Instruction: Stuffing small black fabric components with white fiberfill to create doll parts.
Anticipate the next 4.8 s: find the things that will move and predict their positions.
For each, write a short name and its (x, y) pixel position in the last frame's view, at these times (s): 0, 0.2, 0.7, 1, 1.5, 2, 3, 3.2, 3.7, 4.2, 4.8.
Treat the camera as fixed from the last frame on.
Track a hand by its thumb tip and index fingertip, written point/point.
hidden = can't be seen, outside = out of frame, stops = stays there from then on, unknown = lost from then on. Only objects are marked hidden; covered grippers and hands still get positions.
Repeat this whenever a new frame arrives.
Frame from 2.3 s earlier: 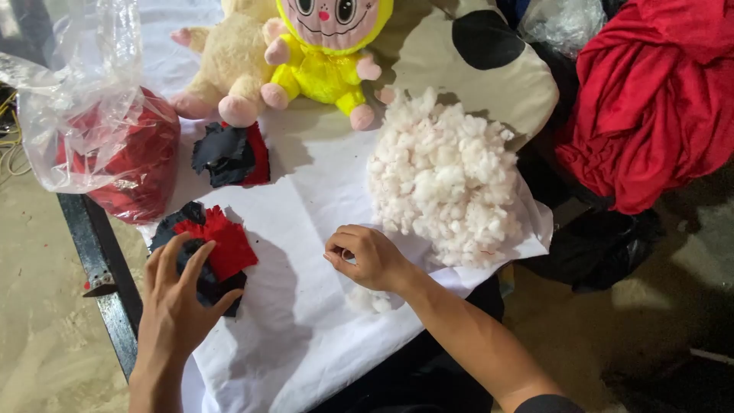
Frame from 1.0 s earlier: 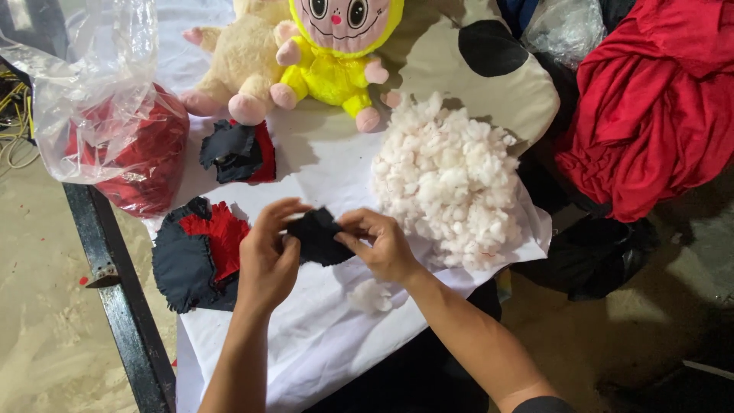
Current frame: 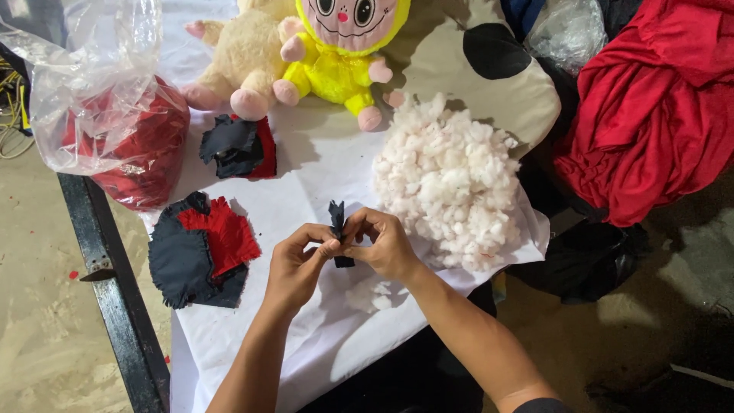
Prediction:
small black fabric piece: (339, 233) (331, 230) (335, 230) (338, 231) (322, 228) (339, 224) (345, 229) (344, 229) (334, 228) (337, 222) (345, 224)
small white fiberfill tuft: hidden hidden hidden hidden hidden hidden (394, 285) (395, 276) (388, 256) (354, 247) hidden
left hand: (336, 238)/(333, 244) (327, 236)/(324, 241) (349, 246)/(331, 243) (332, 243)/(323, 249) (315, 233)/(311, 243) (324, 236)/(332, 230) (332, 245)/(348, 239) (330, 247)/(348, 240) (319, 237)/(334, 229) (326, 238)/(331, 221) (352, 250)/(352, 232)
right hand: (332, 254)/(341, 234) (333, 245)/(341, 231) (332, 246)/(341, 222) (346, 236)/(349, 222) (369, 318)/(364, 293) (416, 300)/(387, 291) (429, 298)/(409, 296) (441, 305)/(390, 287) (400, 260)/(378, 248) (354, 255)/(353, 245) (348, 248)/(360, 248)

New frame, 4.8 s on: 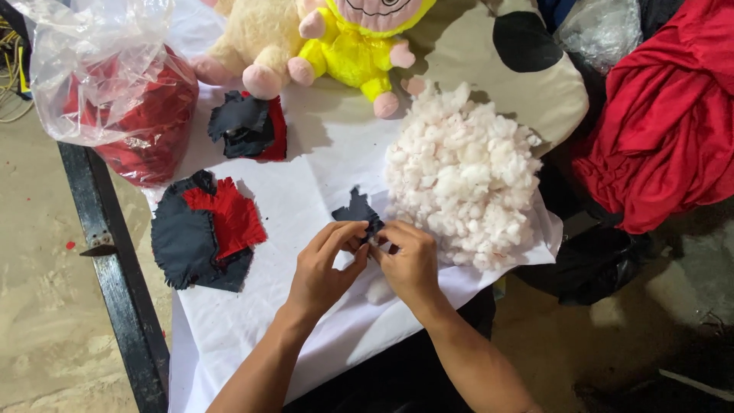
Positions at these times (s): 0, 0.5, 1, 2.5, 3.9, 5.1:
small black fabric piece: (358, 216) (356, 218) (353, 214) (352, 231) (346, 261) (345, 243)
small white fiberfill tuft: (380, 291) (380, 291) hidden hidden hidden (393, 279)
left hand: (364, 242)/(367, 224) (355, 238)/(348, 219) (346, 230)/(341, 220) (338, 227)/(341, 224) (340, 234)/(349, 234) (334, 229)/(340, 223)
right hand: (359, 240)/(372, 241) (365, 239)/(362, 238) (370, 259)/(355, 238) (356, 243)/(354, 241) (351, 275)/(377, 285) (405, 280)/(397, 273)

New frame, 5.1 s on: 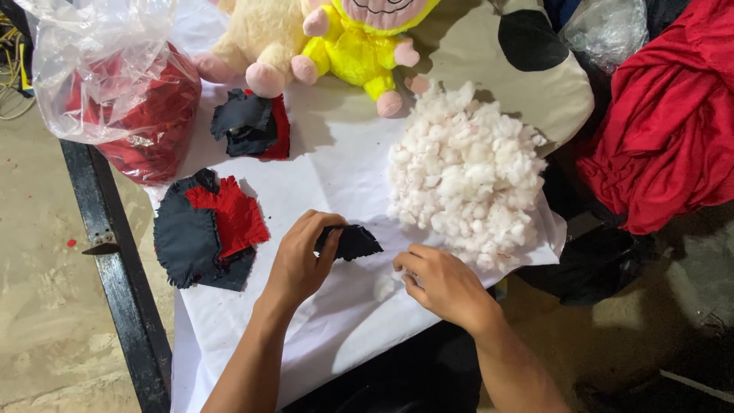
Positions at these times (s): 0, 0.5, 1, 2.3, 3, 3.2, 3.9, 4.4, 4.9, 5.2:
small black fabric piece: (349, 242) (348, 244) (343, 239) (348, 232) (348, 217) (350, 218) (357, 214) (356, 221) (355, 217) (354, 212)
small white fiberfill tuft: (397, 279) (393, 261) (386, 263) (388, 247) (397, 242) (385, 238) (365, 233) (387, 244) (383, 242) (371, 235)
left hand: (338, 228)/(344, 222) (337, 232)/(346, 226) (331, 229)/(343, 221) (376, 262)/(352, 246) (355, 238)/(348, 239) (358, 240)/(354, 236) (351, 232)/(351, 230) (358, 235)/(360, 236) (356, 235)/(359, 233) (354, 233)/(355, 230)
right hand: (409, 280)/(400, 273) (406, 257)/(395, 257) (385, 271)/(384, 262) (362, 240)/(364, 243) (393, 248)/(394, 227) (378, 245)/(401, 233) (364, 237)/(360, 226) (368, 238)/(370, 229) (371, 236)/(381, 231) (369, 240)/(378, 232)

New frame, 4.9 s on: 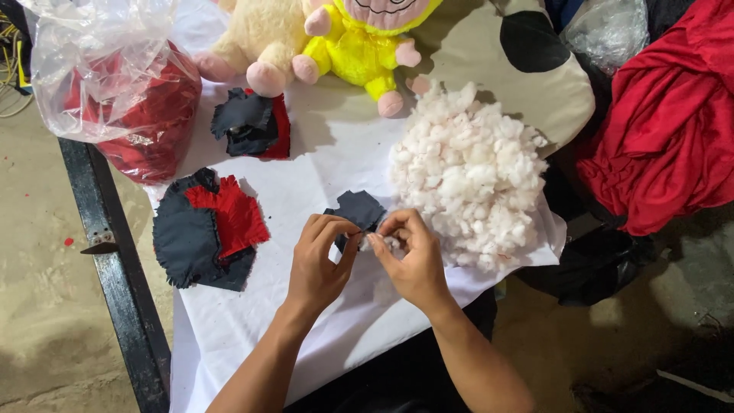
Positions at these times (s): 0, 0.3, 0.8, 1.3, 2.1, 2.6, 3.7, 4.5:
small black fabric piece: (356, 217) (354, 212) (355, 217) (357, 213) (359, 217) (349, 239) (356, 252) (357, 265)
left hand: (356, 235)/(359, 234) (354, 233)/(356, 231) (356, 232)/(356, 233) (354, 234)/(356, 234) (362, 238)/(354, 230) (336, 222)/(343, 226) (345, 230)/(351, 230) (352, 241)/(363, 237)
right hand: (372, 236)/(381, 231) (369, 240)/(378, 232) (364, 245)/(356, 238) (366, 235)/(368, 230) (362, 244)/(363, 252) (361, 252)/(357, 247) (366, 263)/(369, 279) (372, 277)/(389, 292)

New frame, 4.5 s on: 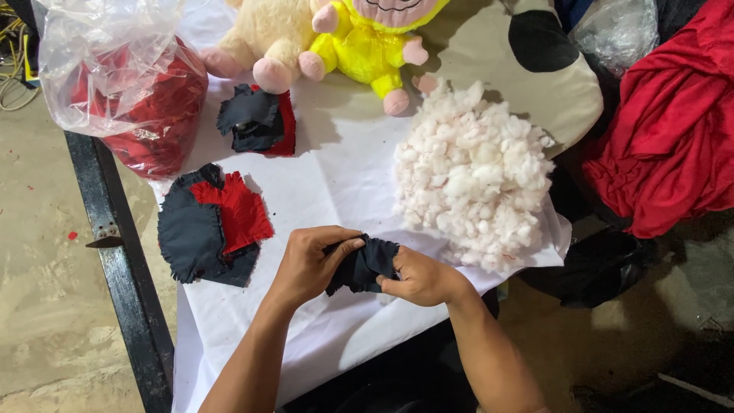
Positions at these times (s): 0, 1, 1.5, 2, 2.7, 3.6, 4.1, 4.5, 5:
small black fabric piece: (361, 264) (364, 257) (364, 263) (362, 259) (338, 214) (341, 226) (341, 227) (344, 237) (351, 210)
small white fiberfill tuft: (385, 296) (385, 296) (385, 296) (385, 296) (382, 287) (370, 229) (362, 227) (365, 239) (369, 224)
left hand: (357, 240)/(368, 236) (352, 233)/(361, 229) (353, 236)/(362, 235) (352, 233)/(359, 235) (314, 211)/(321, 204) (329, 216)/(339, 211) (325, 212)/(331, 208) (339, 218)/(344, 214) (362, 234)/(355, 233)
right hand: (376, 276)/(393, 292) (379, 267)/(375, 280) (369, 271)/(405, 291) (376, 271)/(373, 286) (383, 288)/(375, 278) (365, 231)/(375, 215) (366, 235)/(361, 231) (360, 245)/(363, 210) (369, 224)/(373, 218)

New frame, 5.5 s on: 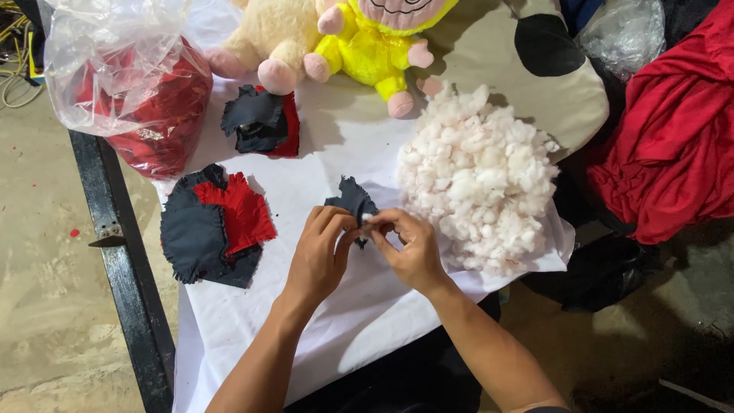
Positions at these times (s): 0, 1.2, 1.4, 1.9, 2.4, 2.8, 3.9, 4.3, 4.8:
small black fabric piece: (353, 205) (360, 214) (364, 209) (357, 206) (357, 208) (356, 209) (367, 218) (359, 211) (361, 211)
left hand: (358, 228)/(356, 232) (350, 224)/(349, 231) (365, 232)/(359, 236) (356, 226)/(351, 233) (362, 230)/(356, 237) (369, 235)/(364, 243) (368, 240)/(369, 248) (357, 230)/(353, 234) (360, 230)/(356, 232)
right hand: (369, 231)/(367, 219) (373, 237)/(366, 227) (366, 243)/(369, 236) (363, 246)/(362, 232) (358, 253)/(367, 235) (361, 254)/(368, 236) (355, 246)/(370, 256) (356, 236)/(364, 235) (364, 238)/(365, 234)

